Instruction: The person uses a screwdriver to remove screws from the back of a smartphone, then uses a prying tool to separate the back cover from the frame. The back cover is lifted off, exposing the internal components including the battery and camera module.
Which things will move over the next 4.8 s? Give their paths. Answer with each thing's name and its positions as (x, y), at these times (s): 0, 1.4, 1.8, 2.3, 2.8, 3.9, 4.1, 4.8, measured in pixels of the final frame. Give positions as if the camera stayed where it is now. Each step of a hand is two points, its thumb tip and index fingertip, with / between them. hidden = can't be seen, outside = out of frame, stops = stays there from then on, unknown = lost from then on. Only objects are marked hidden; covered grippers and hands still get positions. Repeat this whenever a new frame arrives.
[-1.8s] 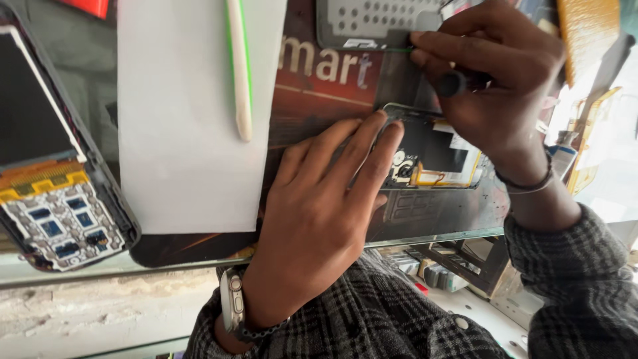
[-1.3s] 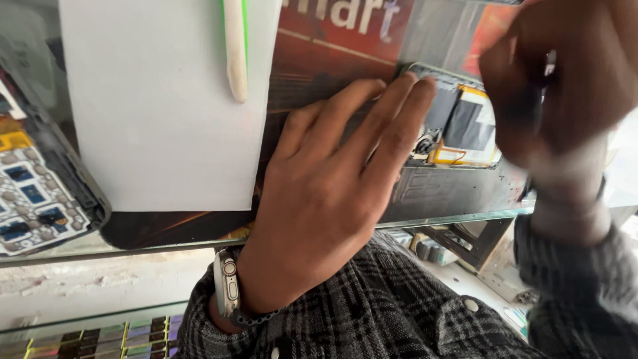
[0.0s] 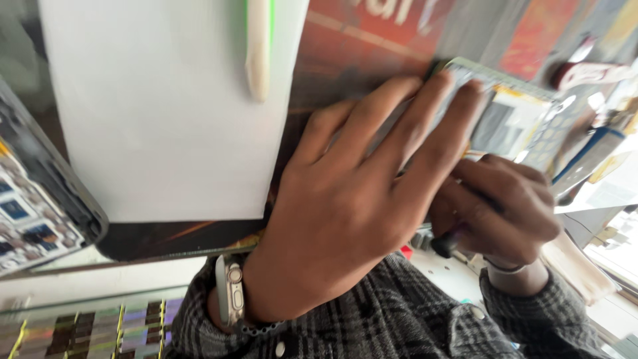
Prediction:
black and purple precision screwdriver: (454, 229) (559, 22) (615, 164) (489, 193) (608, 181) (632, 76) (576, 194) (455, 240)
left hand: (423, 157)/(458, 94) (414, 153)/(465, 81) (417, 150)/(463, 83) (412, 150)/(465, 89) (418, 147)/(450, 91) (420, 151)/(478, 68) (409, 163)/(466, 76) (420, 164)/(459, 100)
right hand: (446, 192)/(459, 178) (561, 14)/(567, 18) (525, 120)/(530, 123) (453, 189)/(460, 129) (520, 121)/(524, 113) (602, 20)/(601, 29) (541, 121)/(543, 132) (426, 199)/(436, 190)

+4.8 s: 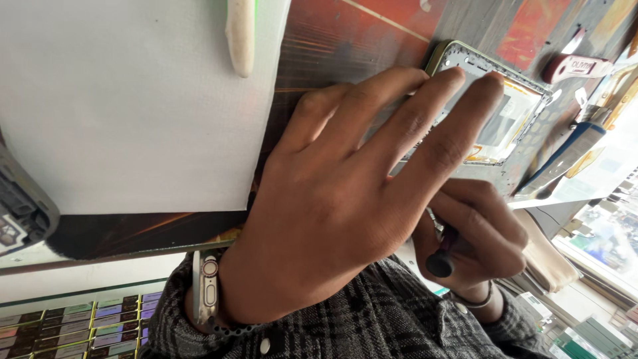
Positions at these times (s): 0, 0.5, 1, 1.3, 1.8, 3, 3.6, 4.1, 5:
black and purple precision screwdriver: (447, 239) (412, 235) (450, 216) (457, 217) (430, 236) (512, 214) (630, 104) (626, 81) outside
left hand: (421, 162)/(469, 97) (426, 156)/(482, 81) (450, 151)/(517, 65) (451, 150)/(516, 62) (450, 150)/(516, 63) (423, 155)/(479, 74) (447, 164)/(472, 69) (457, 151)/(470, 59) (423, 188)/(493, 84)
right hand: (419, 197)/(429, 189) (388, 220)/(410, 175) (403, 164)/(432, 147) (414, 170)/(440, 151) (392, 196)/(433, 158) (470, 204)/(482, 155) (518, 110)/(623, 70) (511, 106)/outside (521, 118)/outside

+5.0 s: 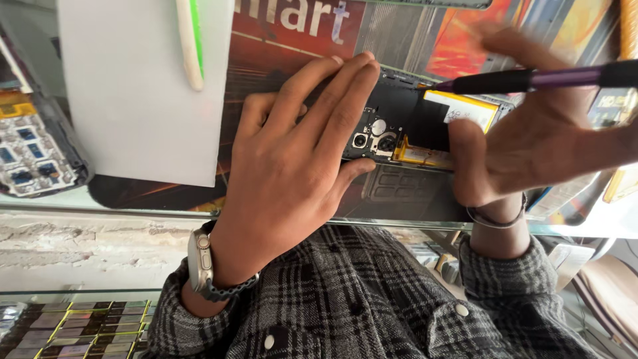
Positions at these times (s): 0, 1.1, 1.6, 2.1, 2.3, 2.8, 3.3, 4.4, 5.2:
black and purple precision screwdriver: (533, 80) (524, 80) (520, 78) (520, 90) (512, 85) (528, 40) (518, 34) (463, 65) (471, 68)
left hand: (372, 163)/(370, 63) (370, 167)/(367, 69) (369, 165)/(366, 64) (367, 169)/(364, 70) (366, 170)/(362, 70) (370, 163)/(361, 66) (370, 159)/(362, 62) (363, 168)/(353, 65) (371, 173)/(362, 68)
right hand: (443, 98)/outside (448, 91)/outside (454, 84)/outside (463, 89)/outside (459, 92)/outside (459, 56)/outside (451, 51)/outside (411, 81)/(569, 41) (412, 83)/(618, 40)

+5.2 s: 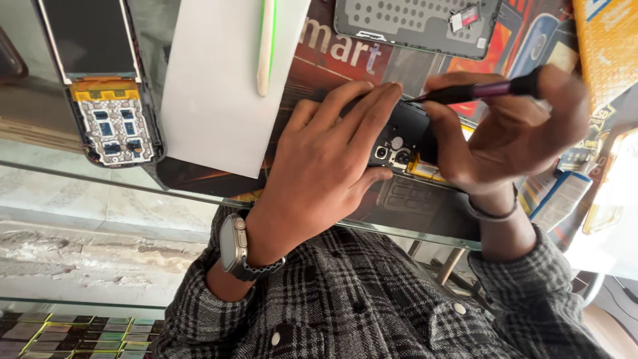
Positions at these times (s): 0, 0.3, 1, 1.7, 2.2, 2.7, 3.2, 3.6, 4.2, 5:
black and purple precision screwdriver: (477, 91) (475, 98) (494, 85) (491, 78) (470, 95) hidden hidden hidden hidden (528, 98)
left hand: (389, 176)/(394, 88) (391, 180)/(398, 89) (390, 179)/(395, 88) (390, 177)/(396, 79) (397, 180)/(406, 77) (427, 192)/(456, 74) (396, 157)/(395, 49) (397, 158)/(412, 43) (424, 191)/(463, 80) (434, 196)/(453, 77)
right hand: (430, 103)/(566, 72) (431, 104)/(568, 72) (446, 100)/(605, 71) (434, 96)/(594, 67) (428, 111)/(570, 80) (454, 121)/(567, 98) (526, 142)/outside (498, 133)/outside (476, 139)/(610, 117) (461, 120)/(587, 82)

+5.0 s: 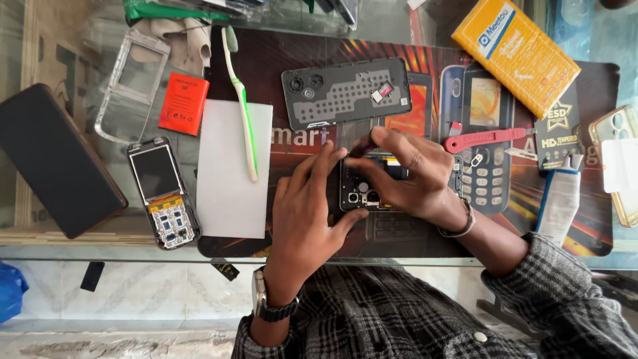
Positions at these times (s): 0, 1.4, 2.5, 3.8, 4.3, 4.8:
black and purple precision screwdriver: (371, 143) (391, 144) hidden hidden (388, 154) (393, 148)
right hand: (354, 164)/(377, 130) (374, 164)/(416, 109) (370, 189)/(376, 152) (368, 184)/(365, 154) (376, 173)/(408, 121) (373, 163)/(413, 114)

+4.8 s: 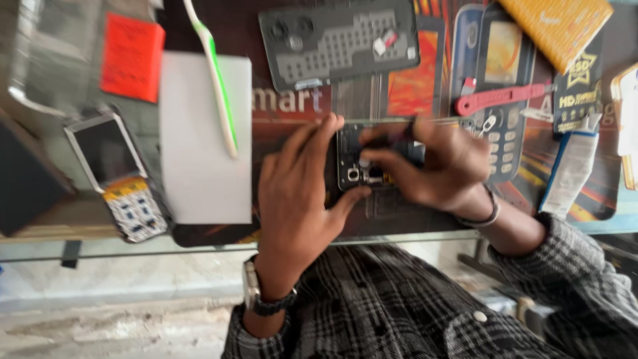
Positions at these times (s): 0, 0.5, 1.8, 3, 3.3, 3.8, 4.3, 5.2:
black and purple precision screwdriver: (394, 138) (433, 124) (400, 157) (410, 149) (399, 149) (416, 156) (451, 154) (419, 172)
left hand: (370, 192)/(333, 113) (359, 186)/(325, 112) (356, 192)/(315, 123) (354, 189)/(312, 122) (353, 189)/(311, 122) (352, 191)/(312, 124) (351, 185)/(309, 125) (349, 185)/(308, 129)
right hand: (370, 149)/(421, 104) (408, 151)/(478, 86) (380, 173)/(424, 148) (395, 156)/(440, 134) (378, 155)/(420, 142) (398, 157)/(448, 159) (418, 159)/(503, 150) (390, 183)/(392, 147)

